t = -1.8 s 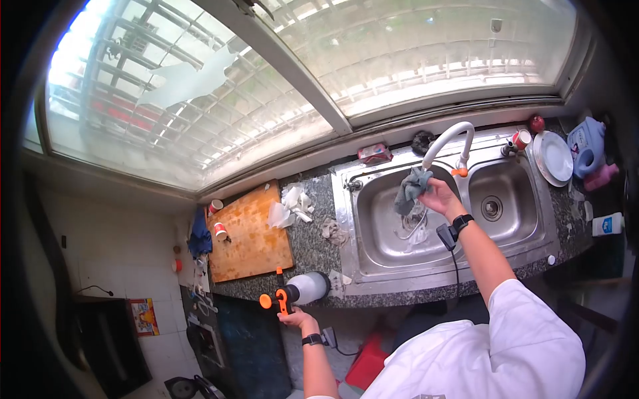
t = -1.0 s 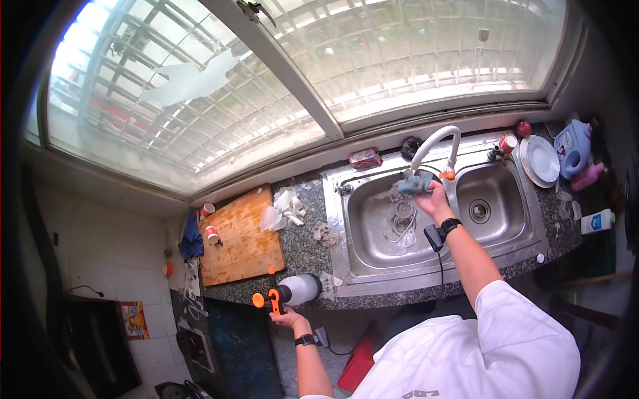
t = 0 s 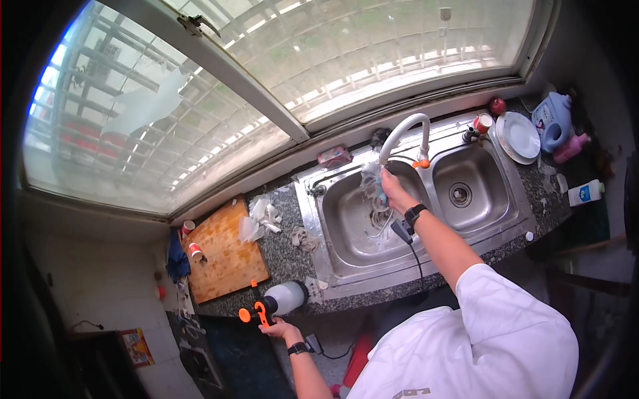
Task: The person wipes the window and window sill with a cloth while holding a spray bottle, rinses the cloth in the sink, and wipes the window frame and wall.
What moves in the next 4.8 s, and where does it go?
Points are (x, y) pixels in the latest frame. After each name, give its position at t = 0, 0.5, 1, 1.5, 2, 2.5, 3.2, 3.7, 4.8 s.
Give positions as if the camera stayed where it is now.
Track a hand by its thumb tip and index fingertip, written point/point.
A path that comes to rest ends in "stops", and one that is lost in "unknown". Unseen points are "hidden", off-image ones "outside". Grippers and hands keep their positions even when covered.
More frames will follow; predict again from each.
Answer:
grey-blue cloth: (372, 183) (380, 191) (386, 179) (382, 187) (381, 192) (377, 193) (377, 188) (401, 185) (449, 203)
white spray bottle with orange pump: (279, 300) (279, 300) (280, 299) (279, 299) (279, 299) (279, 300) (278, 300) (279, 299) (315, 298)
left hand: (258, 323)/(260, 316) (258, 323)/(259, 317) (258, 323)/(260, 316) (257, 323)/(265, 317) (256, 323)/(266, 318) (257, 324)/(267, 318) (256, 324)/(268, 318) (256, 324)/(267, 318) (282, 305)/(294, 304)
right hand: (381, 164)/(375, 176) (384, 166)/(375, 175) (397, 170)/(388, 168) (383, 181)/(377, 176) (382, 172)/(374, 174) (371, 173)/(367, 171) (376, 162)/(375, 176) (398, 161)/(394, 164) (454, 181)/(444, 191)

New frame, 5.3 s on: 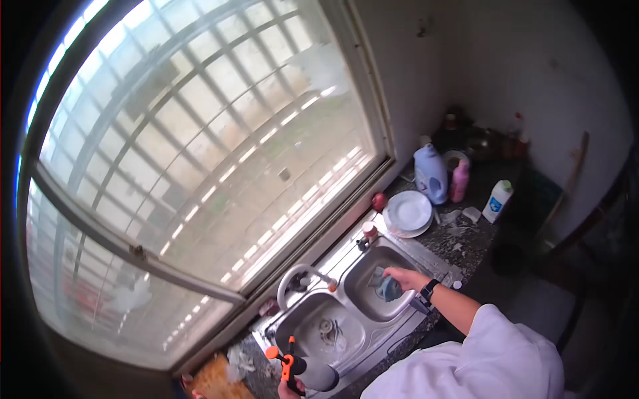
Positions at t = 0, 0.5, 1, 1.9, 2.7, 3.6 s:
grey-blue cloth: (388, 287) (431, 258) (444, 215) (445, 199) (428, 209) (424, 244)
white spray bottle with orange pump: (310, 372) (344, 316) (405, 197) (402, 186) (365, 242) (268, 354)
left hand: (282, 378)/(289, 368) (314, 314)/(328, 320) (378, 183)/(387, 195) (382, 167)/(389, 171) (335, 227)/(346, 233) (238, 341)/(250, 346)
right hand: (383, 273)/(380, 281) (434, 237)/(425, 245) (444, 200)/(437, 208) (449, 182)/(437, 191) (430, 191)/(419, 203) (427, 221)/(415, 231)

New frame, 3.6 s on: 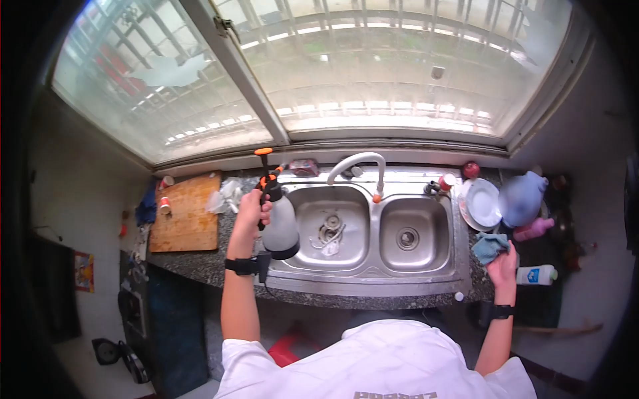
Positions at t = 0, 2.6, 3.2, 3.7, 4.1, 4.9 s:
grey-blue cloth: (489, 247) hidden (502, 152) (489, 151) (500, 159) (499, 162)
white spray bottle with orange pump: (279, 218) hidden (350, 255) (342, 264) (342, 257) (351, 247)

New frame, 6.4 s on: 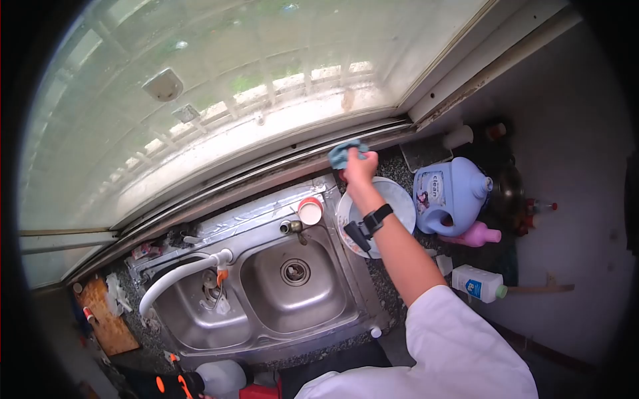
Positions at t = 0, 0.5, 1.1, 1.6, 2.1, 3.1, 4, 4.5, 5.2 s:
grey-blue cloth: (345, 154) (295, 169) (286, 169) (245, 189) (222, 318) (157, 297) (131, 243) (148, 235) (124, 245)
white spray bottle with orange pump: (213, 379) (208, 392) (185, 389) (168, 386) (171, 395) (131, 372) stops
left hand: (186, 392)/(183, 378) outside outside/(171, 392) outside outside (127, 384)/(134, 383) (124, 380)/(133, 380) (128, 383)/(135, 384) (129, 384)/(136, 384)
right hand: (352, 144)/(362, 150) (299, 160)/(299, 166) (292, 159)/(290, 165) (250, 176)/(248, 184) (219, 309)/(225, 309) (155, 293)/(155, 288) (128, 236)/(135, 239) (147, 228)/(149, 230) (123, 240)/(125, 244)

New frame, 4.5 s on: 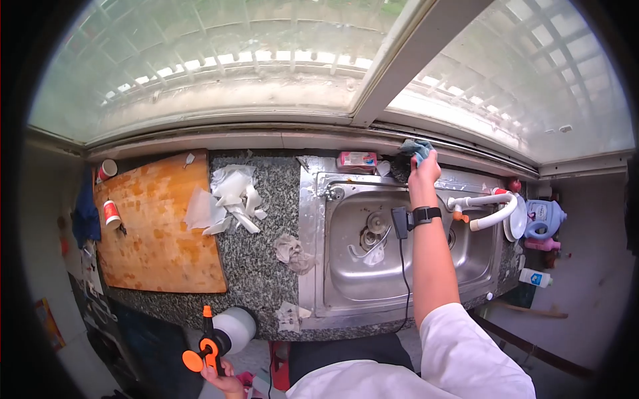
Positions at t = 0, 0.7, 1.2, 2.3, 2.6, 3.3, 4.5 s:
grey-blue cloth: (416, 150) (363, 139) (312, 134) (328, 127) (248, 140) (378, 141) (421, 231)
white spray bottle with orange pump: (228, 333) (226, 334) (227, 335) (232, 334) (234, 332) (236, 332) (258, 344)
left hand: (204, 363)/(218, 361) (203, 364)/(215, 360) (207, 367)/(217, 361) (225, 366)/(228, 364) (230, 359)/(229, 365) (231, 365)/(233, 362) (240, 367)/(248, 365)
right hand: (432, 144)/(425, 147) (377, 133)/(372, 139) (317, 127)/(315, 136) (334, 121)/(331, 126) (250, 129)/(249, 135) (384, 129)/(379, 131) (431, 221)/(430, 221)

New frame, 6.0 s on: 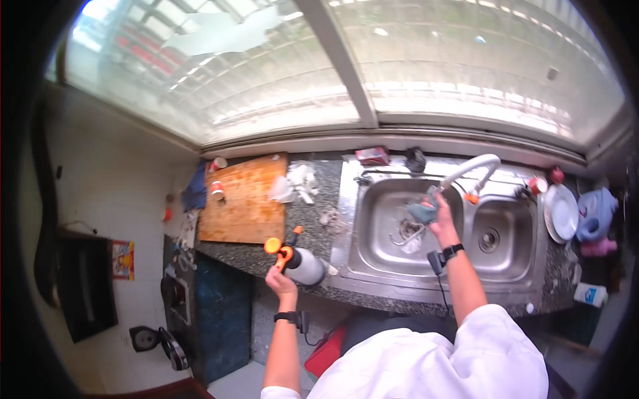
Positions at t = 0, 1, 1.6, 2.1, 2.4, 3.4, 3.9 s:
grey-blue cloth: (423, 210) (424, 206) (418, 218) (436, 210) (429, 217) (435, 238) (439, 241)
left hand: (272, 266)/(279, 270) (271, 284)/(280, 284) (276, 287)/(284, 284) (238, 330)/(251, 314) (334, 351)/(340, 352) (360, 381)/(366, 380) (360, 380)/(365, 380)
right hand: (437, 190)/(432, 191) (443, 195)/(428, 189) (427, 206)/(416, 205) (442, 205)/(431, 197) (440, 213)/(428, 207) (442, 234)/(434, 225) (450, 241)/(443, 232)

